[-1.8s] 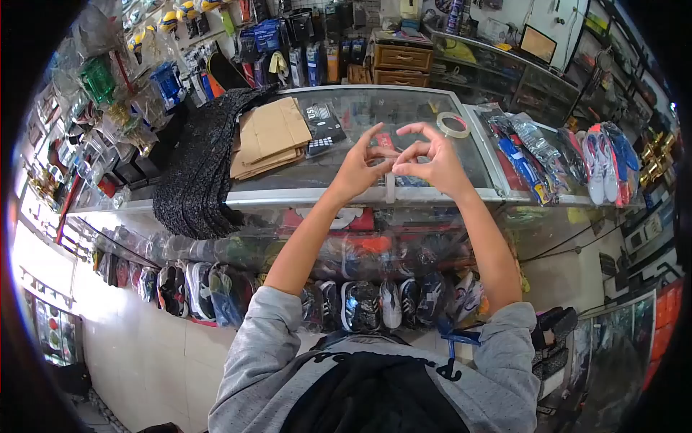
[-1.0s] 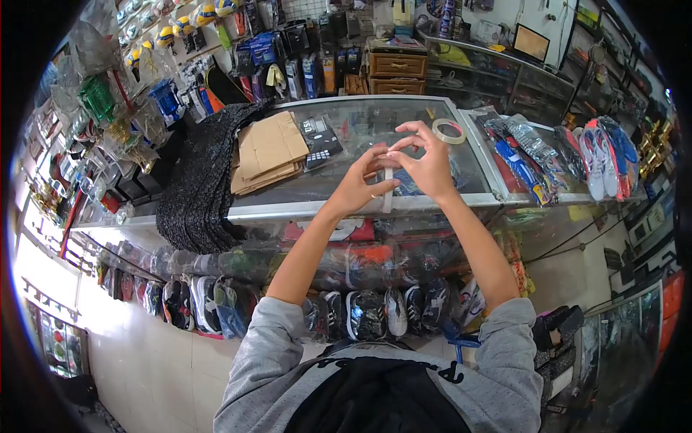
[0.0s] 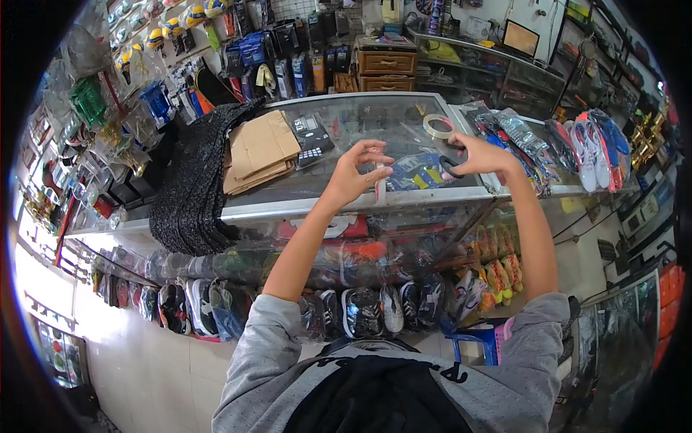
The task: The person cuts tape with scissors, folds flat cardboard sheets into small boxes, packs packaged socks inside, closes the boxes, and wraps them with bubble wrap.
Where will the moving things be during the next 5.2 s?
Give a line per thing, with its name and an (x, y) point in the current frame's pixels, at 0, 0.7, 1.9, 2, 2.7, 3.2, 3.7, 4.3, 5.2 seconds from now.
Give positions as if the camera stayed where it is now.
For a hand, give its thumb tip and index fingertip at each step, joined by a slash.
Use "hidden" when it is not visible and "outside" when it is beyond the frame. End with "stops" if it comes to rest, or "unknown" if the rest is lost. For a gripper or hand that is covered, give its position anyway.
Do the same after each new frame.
thin clear tape roll with pink-white core: (381, 184) (381, 185) (406, 188) (421, 190) (475, 182) (465, 185) stops
black-handled scissors: (444, 166) (437, 160) (426, 153) stops
small brown cardboard box: (263, 143) (263, 143) (263, 143) (263, 143) (263, 143) (263, 143) (263, 143) (262, 140) (245, 127)
left hand: (387, 170)/(383, 145) (389, 170)/(386, 147) (428, 190)/(421, 151) (444, 191)/(436, 155) (485, 190)/(481, 167) (453, 177)/(453, 171) (397, 187)/(398, 167) (287, 159)/(274, 151) (235, 155)/(231, 139)
right hand: (448, 171)/(451, 149) (444, 164)/(448, 161) (425, 166)/(427, 161) (449, 167)/(452, 163) (492, 174)/(501, 167) (461, 168)/(463, 165) (386, 206)/(394, 200) (302, 165)/(303, 146) (300, 158)/(303, 140)

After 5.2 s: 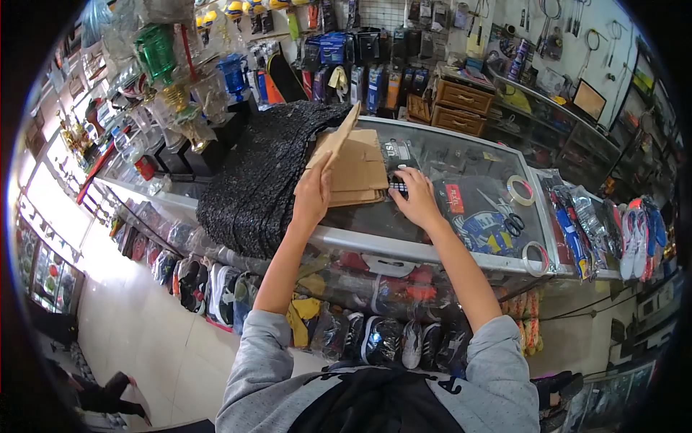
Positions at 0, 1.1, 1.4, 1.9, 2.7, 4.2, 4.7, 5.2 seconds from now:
small brown cardboard box: (337, 139) (478, 217) (483, 219) (482, 219) (462, 220) (444, 235) (445, 228) (442, 234)
left hand: (328, 171)/(327, 151) (476, 214)/(461, 176) (487, 230)/(458, 167) (457, 195)/(450, 186) (448, 191)/(457, 176) (441, 204)/(437, 183) (437, 218)/(441, 185) (441, 241)/(440, 174)
right hand: (392, 191)/(398, 173) (479, 255)/(480, 227) (488, 257)/(498, 227) (518, 236)/(535, 222) (484, 250)/(490, 229) (448, 261)/(453, 178) (474, 206)/(478, 188) (459, 220)/(464, 194)

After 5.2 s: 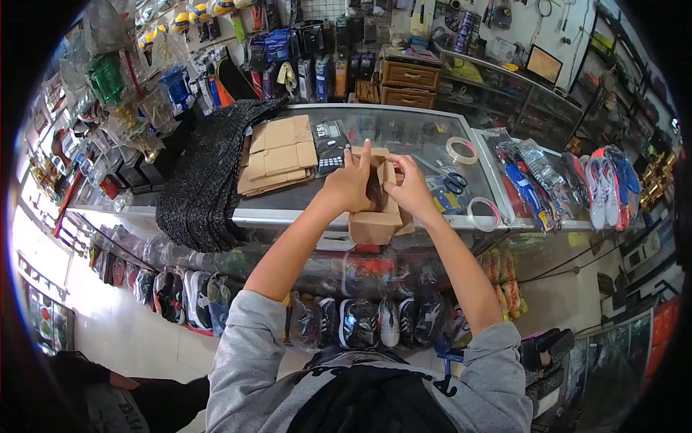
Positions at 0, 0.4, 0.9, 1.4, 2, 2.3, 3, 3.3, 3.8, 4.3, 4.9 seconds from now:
left hand: (370, 206)/(359, 142) (350, 175)/(354, 166) (342, 182)/(346, 174) (345, 185)/(350, 178) (346, 185)/(350, 174) (343, 182)/(349, 170) (372, 208)/(363, 155) (371, 209)/(365, 156) (371, 210)/(366, 158) (378, 212)/(374, 158) (378, 213)/(375, 158)
right hand: (387, 183)/(388, 158) (385, 184)/(390, 149) (393, 166)/(402, 144) (391, 168)/(391, 139) (401, 225)/(377, 170) (382, 204)/(380, 168) (418, 172)/(414, 161) (385, 179)/(385, 165) (386, 182)/(386, 167) (382, 181)/(387, 169) (373, 172)/(376, 172)

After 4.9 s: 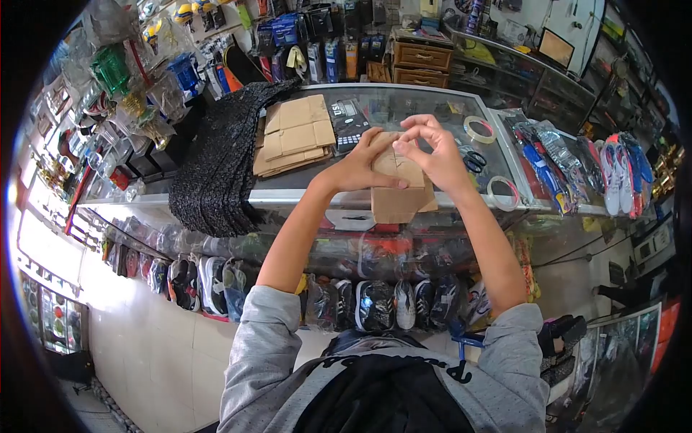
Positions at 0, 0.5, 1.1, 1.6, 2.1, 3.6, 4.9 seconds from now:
small brown cardboard box: (397, 181) (397, 181) (397, 180) (397, 178) (412, 147) (433, 160) (429, 161)
right hand: (396, 147)/(400, 147) (396, 162)/(403, 163) (400, 163)/(417, 153) (394, 164)/(418, 140) (414, 158)/(435, 126) (433, 189)/(447, 153) (418, 159)/(419, 113)

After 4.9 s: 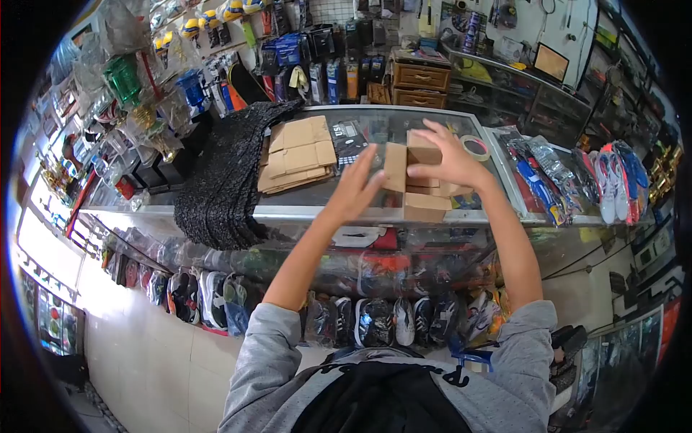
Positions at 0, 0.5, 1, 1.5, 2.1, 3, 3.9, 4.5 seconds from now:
black USA socks in plastic packet: (349, 143) (349, 143) (348, 148) (324, 154) (324, 172) (340, 201) (339, 192) (344, 187)
left hand: (383, 178)/(375, 146) (317, 180)/(307, 159) (316, 180)/(305, 160) (311, 179)/(305, 159) (303, 186)/(318, 172) (325, 243)/(335, 213) (332, 217)/(334, 185) (337, 207)/(337, 178)
right hand: (414, 177)/(415, 133) (334, 153)/(344, 138) (350, 156)/(360, 136) (336, 173)/(351, 154) (311, 222)/(333, 179) (353, 244)/(342, 211) (344, 172)/(355, 161) (337, 186)/(345, 175)

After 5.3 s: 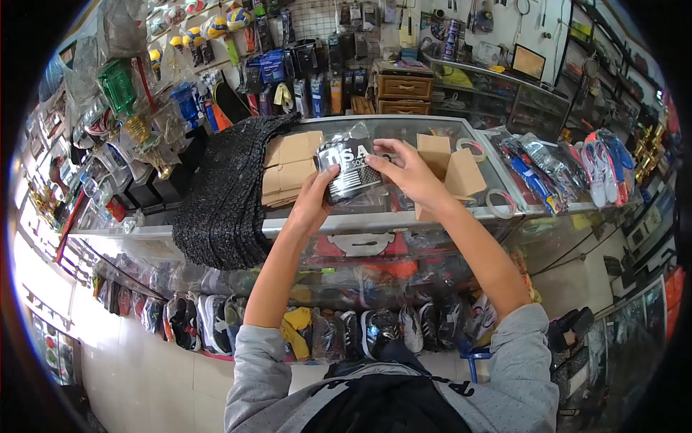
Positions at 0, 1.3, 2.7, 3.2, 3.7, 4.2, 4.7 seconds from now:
black USA socks in plastic packet: (348, 168) (442, 179) (445, 177) (447, 175) hidden hidden hidden
left hand: (332, 164)/(345, 168) (418, 176)/(425, 166) (431, 167)/(421, 149) (446, 192)/(430, 153) (446, 196)/(431, 155) (450, 195)/(434, 157) (443, 194)/(435, 155)
right hand: (367, 158)/(373, 144) (444, 170)/(453, 169) (448, 188)/(446, 161) (461, 167)/(457, 164) (450, 171)/(449, 159) (452, 169)/(452, 157) (448, 186)/(449, 180)

